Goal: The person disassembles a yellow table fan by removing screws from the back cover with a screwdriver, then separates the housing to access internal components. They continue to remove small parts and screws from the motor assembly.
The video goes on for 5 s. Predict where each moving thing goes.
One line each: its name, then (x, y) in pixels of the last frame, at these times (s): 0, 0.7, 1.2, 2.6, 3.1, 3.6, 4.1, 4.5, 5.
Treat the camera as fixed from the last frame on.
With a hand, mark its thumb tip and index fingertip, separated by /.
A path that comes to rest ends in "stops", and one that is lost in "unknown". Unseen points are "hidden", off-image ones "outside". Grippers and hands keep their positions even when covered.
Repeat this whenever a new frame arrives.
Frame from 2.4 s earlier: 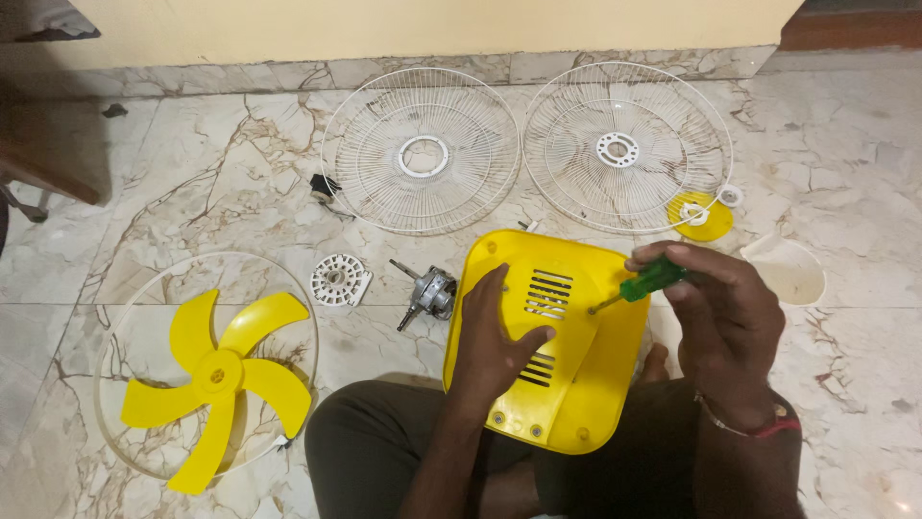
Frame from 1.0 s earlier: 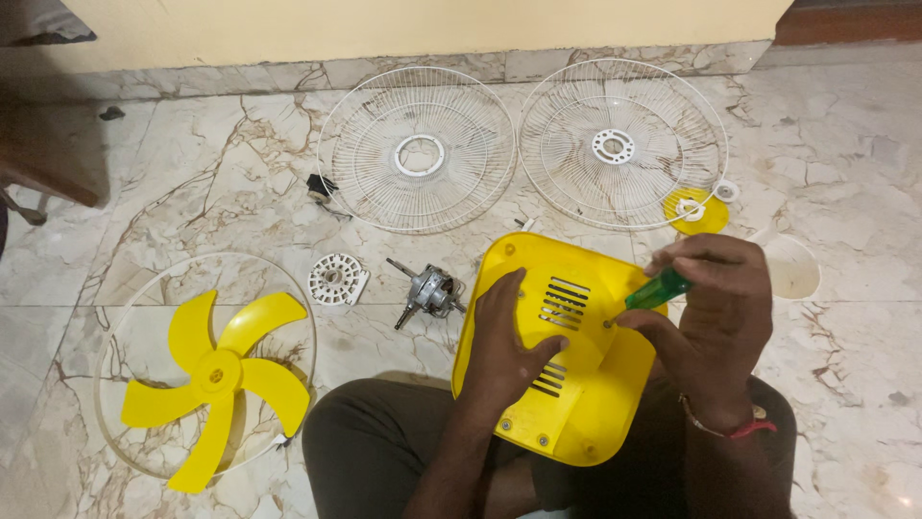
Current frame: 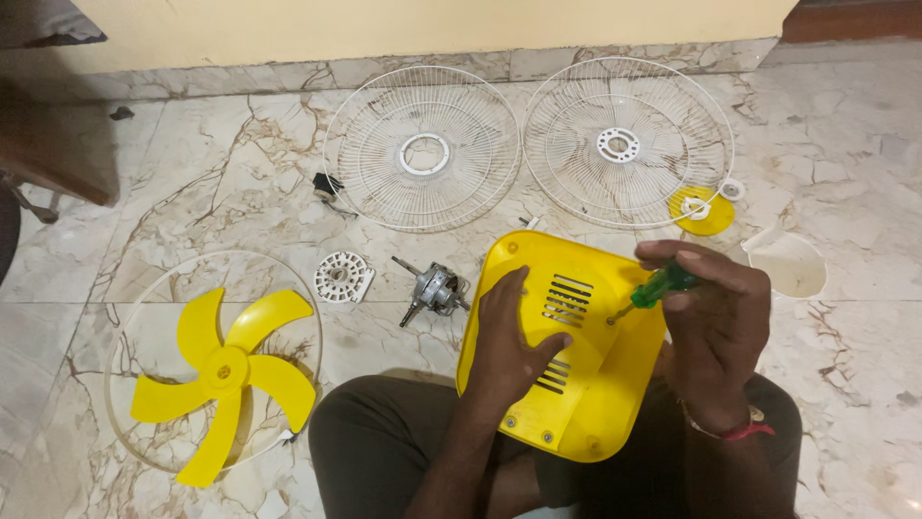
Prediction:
green-handled screwdriver: (651, 291) (657, 296) (656, 296) (660, 293) (658, 296) (666, 298) (705, 341) (716, 314) (723, 310)
right hand: (668, 293)/(691, 264) (627, 314)/(704, 267) (633, 316)/(696, 264) (693, 294)/(711, 264) (652, 305)/(697, 272) (681, 286)/(714, 266) (606, 325)/(632, 322) (605, 329)/(612, 319) (627, 343)/(610, 318)

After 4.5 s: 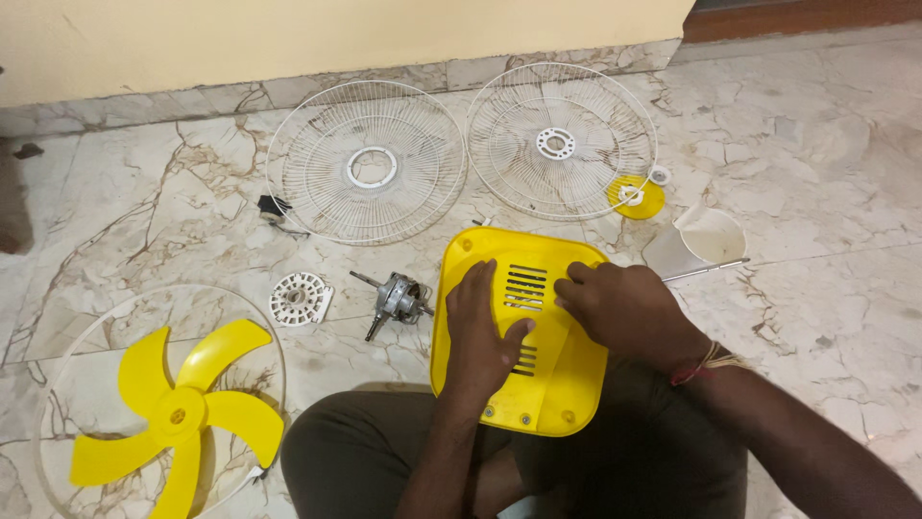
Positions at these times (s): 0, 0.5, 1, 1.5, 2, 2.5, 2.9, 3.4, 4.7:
yellow plastic fan base: (521, 330) (520, 330) (522, 330) (524, 331) (527, 325) (510, 309) (505, 313) (475, 277) (494, 280)
green-handled screwdriver: (663, 281) (668, 276) (659, 300) (663, 306) (640, 355) (593, 371) (595, 355) (603, 309) (576, 307)
left hand: (527, 326)/(489, 263) (527, 326)/(488, 262) (528, 325)/(490, 261) (528, 326)/(491, 264) (528, 332)/(504, 279) (522, 331)/(483, 276) (538, 427)/(499, 305) (486, 355)/(510, 300) (524, 362)/(510, 302)
right hand: (567, 308)/(573, 298) (588, 318)/(571, 296) (574, 311)/(583, 294) (582, 332)/(579, 299) (653, 357)/(685, 318) (598, 376)/(612, 333) (602, 346)/(615, 306) (613, 299)/(630, 259) (569, 305)/(608, 262)

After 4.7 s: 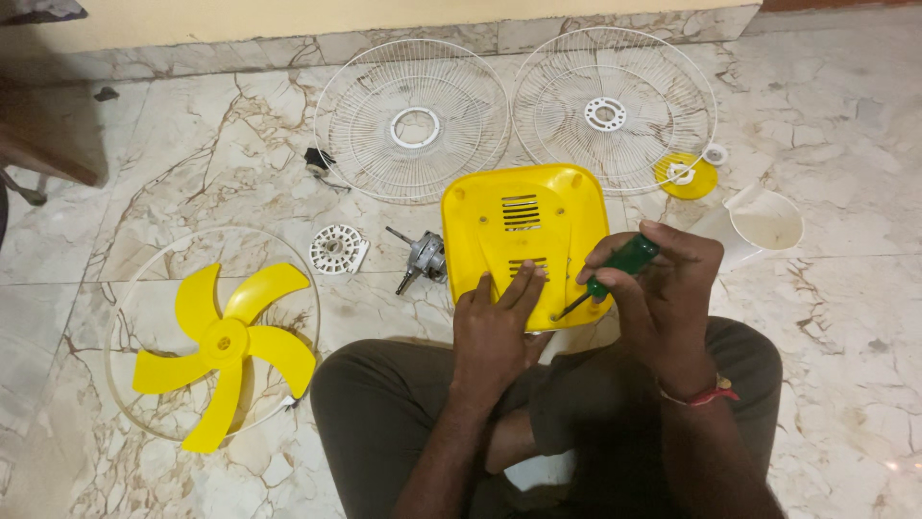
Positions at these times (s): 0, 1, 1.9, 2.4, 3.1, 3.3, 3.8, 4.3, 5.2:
yellow plastic fan base: (526, 248) (535, 255) (545, 261) (544, 264) (543, 267) (555, 272) stops
green-handled screwdriver: (609, 275) (586, 275) (600, 315) (601, 317) (591, 331) (596, 331) (589, 342) (599, 337) (594, 327)
left hand: (549, 332)/(540, 271) (551, 343)/(548, 280) (562, 346)/(557, 283) (584, 355)/(552, 290) (575, 373)/(540, 275) (581, 382)/(547, 284) (583, 372)/(546, 282) stops
right hand: (602, 274)/(648, 230) (579, 283)/(597, 231) (594, 335)/(624, 281) (622, 316)/(623, 282) (619, 336)/(620, 303) (594, 355)/(621, 304) (604, 353)/(593, 324) (618, 349)/(626, 306) (587, 358)/(620, 308)

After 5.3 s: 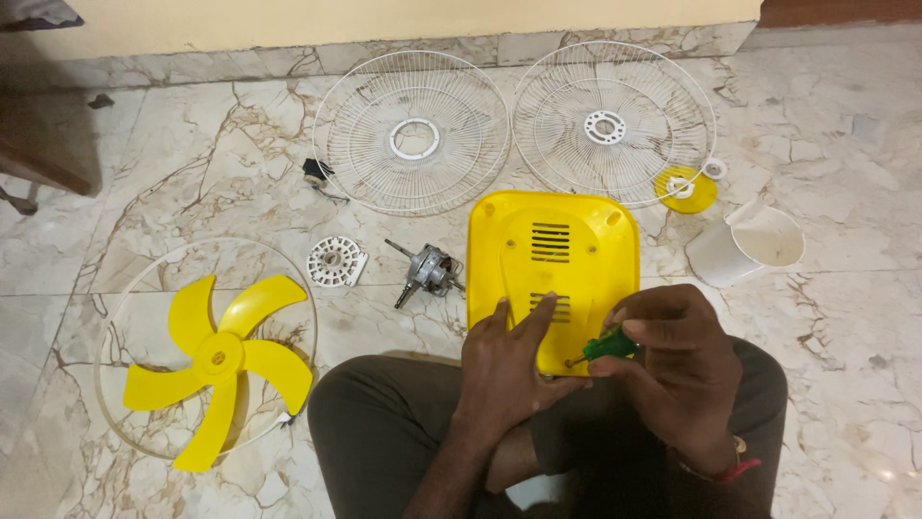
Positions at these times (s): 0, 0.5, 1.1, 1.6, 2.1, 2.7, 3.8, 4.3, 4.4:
green-handled screwdriver: (604, 347) (613, 319) (611, 341) (622, 341) (619, 344) (624, 336) (621, 342) (616, 342) (611, 339)
left hand: (585, 386)/(548, 295) (598, 367)/(545, 290) (592, 375)/(549, 297) (594, 372)/(550, 294) (594, 373)/(549, 294) (594, 372)/(549, 293) (600, 379)/(566, 314) stops
right hand: (594, 367)/(635, 325) (629, 322)/(636, 284) (633, 344)/(632, 321) (645, 345)/(668, 314) (631, 343)/(649, 317) (628, 342)/(659, 299) (626, 336)/(654, 306) (628, 342)/(644, 308) (637, 344)/(637, 310)

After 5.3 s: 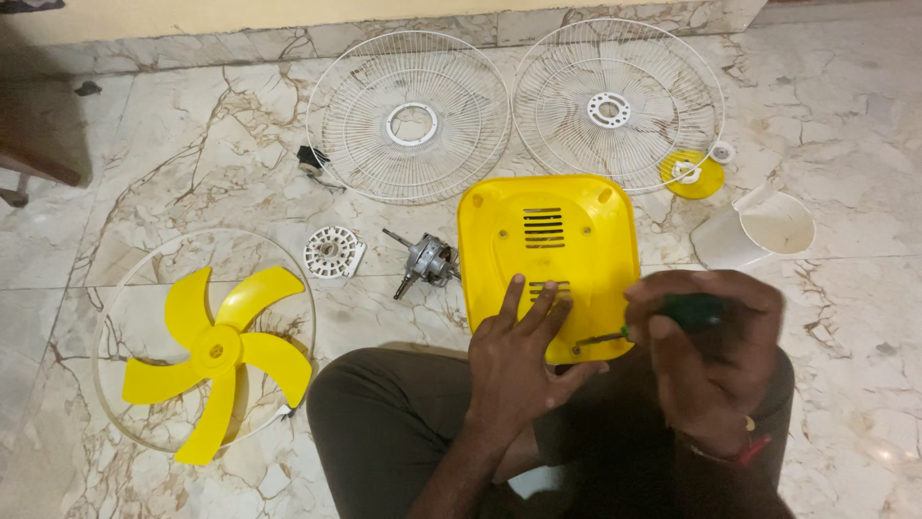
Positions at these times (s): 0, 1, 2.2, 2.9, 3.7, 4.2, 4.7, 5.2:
green-handled screwdriver: (651, 326) (693, 353) (688, 349) (673, 345) (695, 351) (671, 297) (583, 320) (570, 335)
left hand: (601, 368)/(565, 301) (575, 368)/(555, 289) (573, 364)/(558, 286) (590, 373)/(559, 291) (599, 372)/(555, 287) (558, 374)/(536, 342) (562, 375)/(536, 348) (566, 379)/(545, 325)
right hand: (665, 324)/(704, 288) (582, 362)/(587, 348) (573, 356)/(584, 348) (599, 372)/(571, 348) (609, 350)/(608, 316) (678, 302)/(726, 241) (582, 328)/(618, 278) (571, 354)/(593, 298)

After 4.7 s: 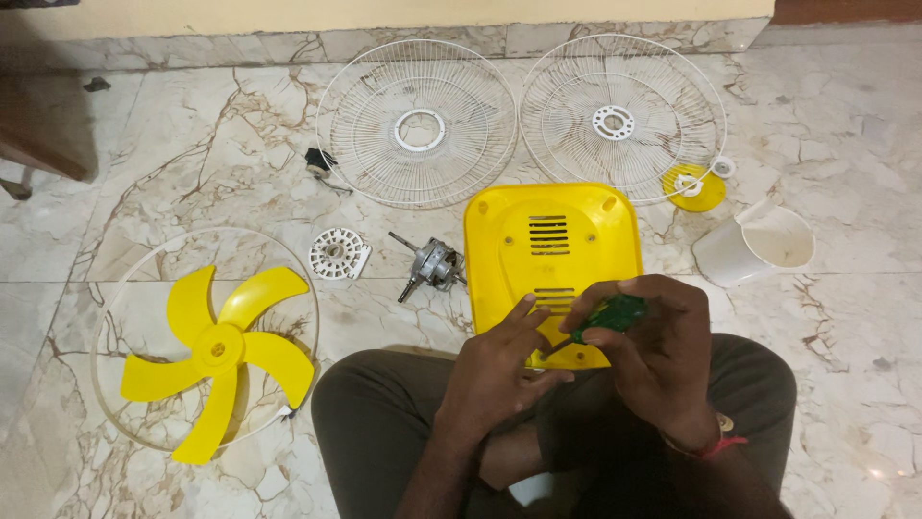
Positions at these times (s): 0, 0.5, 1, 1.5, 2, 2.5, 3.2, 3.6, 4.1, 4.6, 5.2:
green-handled screwdriver: (594, 324) (581, 339) (569, 355) (577, 357) (574, 352) (579, 377) (579, 363) (572, 355) (575, 365) (570, 354) (574, 354)
left hand: (568, 380)/(542, 352) (572, 384)/(551, 330) (571, 384)/(554, 321) (566, 382)/(552, 320) (574, 382)/(558, 341) (556, 372)/(548, 313) (564, 370)/(551, 347) (572, 373)/(557, 313) stops
right hand: (591, 332)/(630, 284) (580, 358)/(606, 303) (600, 365)/(571, 333) (572, 379)/(593, 346) (602, 363)/(597, 343) (576, 400)/(581, 392) (579, 403)/(589, 394) (596, 363)/(584, 339) (564, 391)/(581, 357) (597, 352)/(575, 336) (593, 366)/(581, 361)

